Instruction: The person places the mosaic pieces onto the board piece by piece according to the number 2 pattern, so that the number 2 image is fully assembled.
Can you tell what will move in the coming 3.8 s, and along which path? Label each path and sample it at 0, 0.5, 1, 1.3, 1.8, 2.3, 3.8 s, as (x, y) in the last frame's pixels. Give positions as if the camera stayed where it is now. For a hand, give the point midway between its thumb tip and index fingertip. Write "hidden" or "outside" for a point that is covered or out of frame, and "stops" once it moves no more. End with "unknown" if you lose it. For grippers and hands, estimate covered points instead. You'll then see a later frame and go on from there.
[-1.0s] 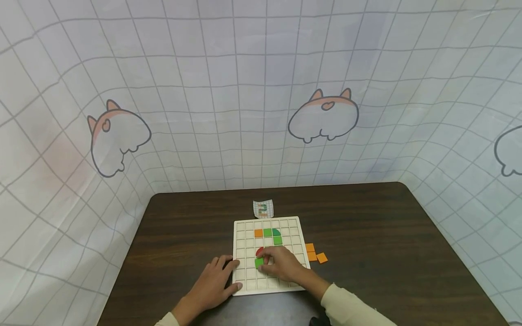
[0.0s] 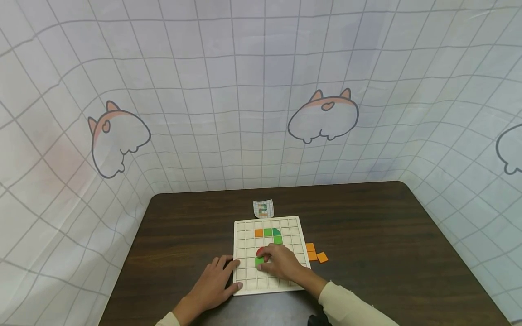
right hand: (256, 259) (256, 261) (257, 258) (257, 258) (257, 258) (258, 257) (308, 252)

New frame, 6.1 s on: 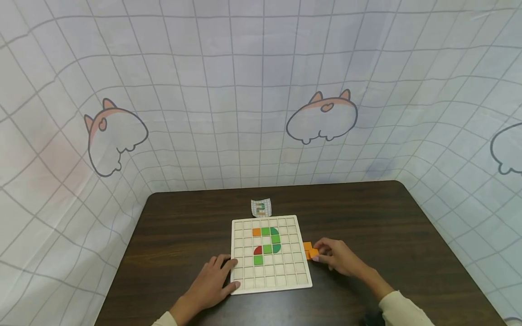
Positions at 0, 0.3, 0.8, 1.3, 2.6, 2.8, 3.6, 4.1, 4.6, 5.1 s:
orange square tile: (314, 253) (307, 255) (292, 258) (278, 261) (260, 270) stops
right hand: (310, 250) (304, 252) (290, 256) (277, 259) (260, 267) (258, 267) (258, 267) (258, 266) (266, 261) (298, 252)

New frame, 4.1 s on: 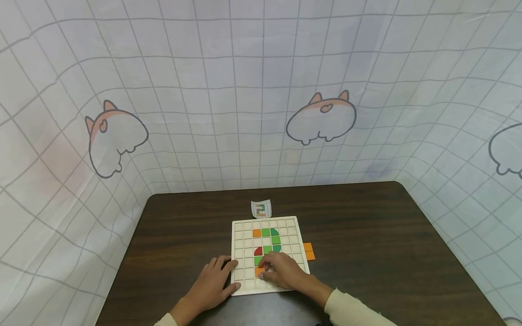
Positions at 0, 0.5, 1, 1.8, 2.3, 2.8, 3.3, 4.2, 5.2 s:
right hand: (258, 267) (266, 261) (298, 253) (306, 254) (306, 253) (306, 252) (306, 252) (305, 253) (301, 252)

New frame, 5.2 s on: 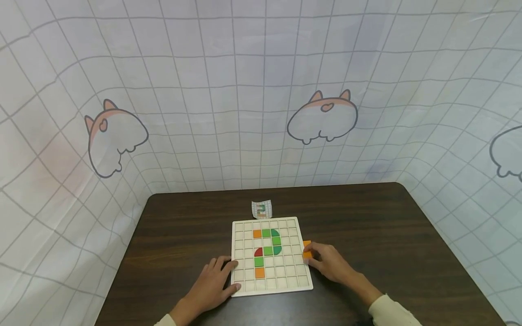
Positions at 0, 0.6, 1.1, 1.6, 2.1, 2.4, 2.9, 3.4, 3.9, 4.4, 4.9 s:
orange square tile: (308, 255) (300, 261) (292, 262) (283, 264) (274, 268) (271, 270) stops
right hand: (302, 253) (294, 258) (287, 260) (279, 261) (271, 266) stops

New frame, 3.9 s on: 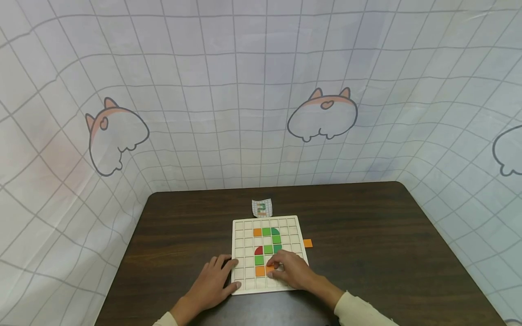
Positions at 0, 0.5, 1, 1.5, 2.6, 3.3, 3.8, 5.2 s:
right hand: (267, 267) (267, 266) (268, 266) (268, 267) (295, 242) (303, 239) stops

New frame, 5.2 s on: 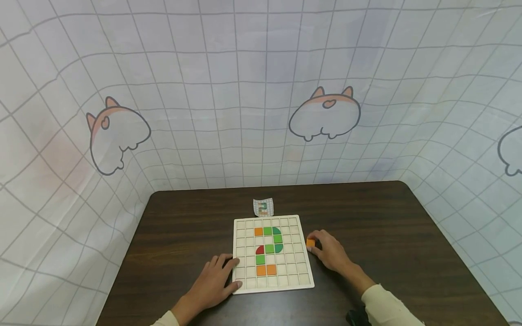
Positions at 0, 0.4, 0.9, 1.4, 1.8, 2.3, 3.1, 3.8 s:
orange square tile: (311, 243) (311, 243) (303, 246) (294, 250) (288, 253) (283, 265) (281, 269) (281, 269)
right hand: (306, 241) (305, 242) (299, 244) (291, 247) (286, 250) (280, 263) stops

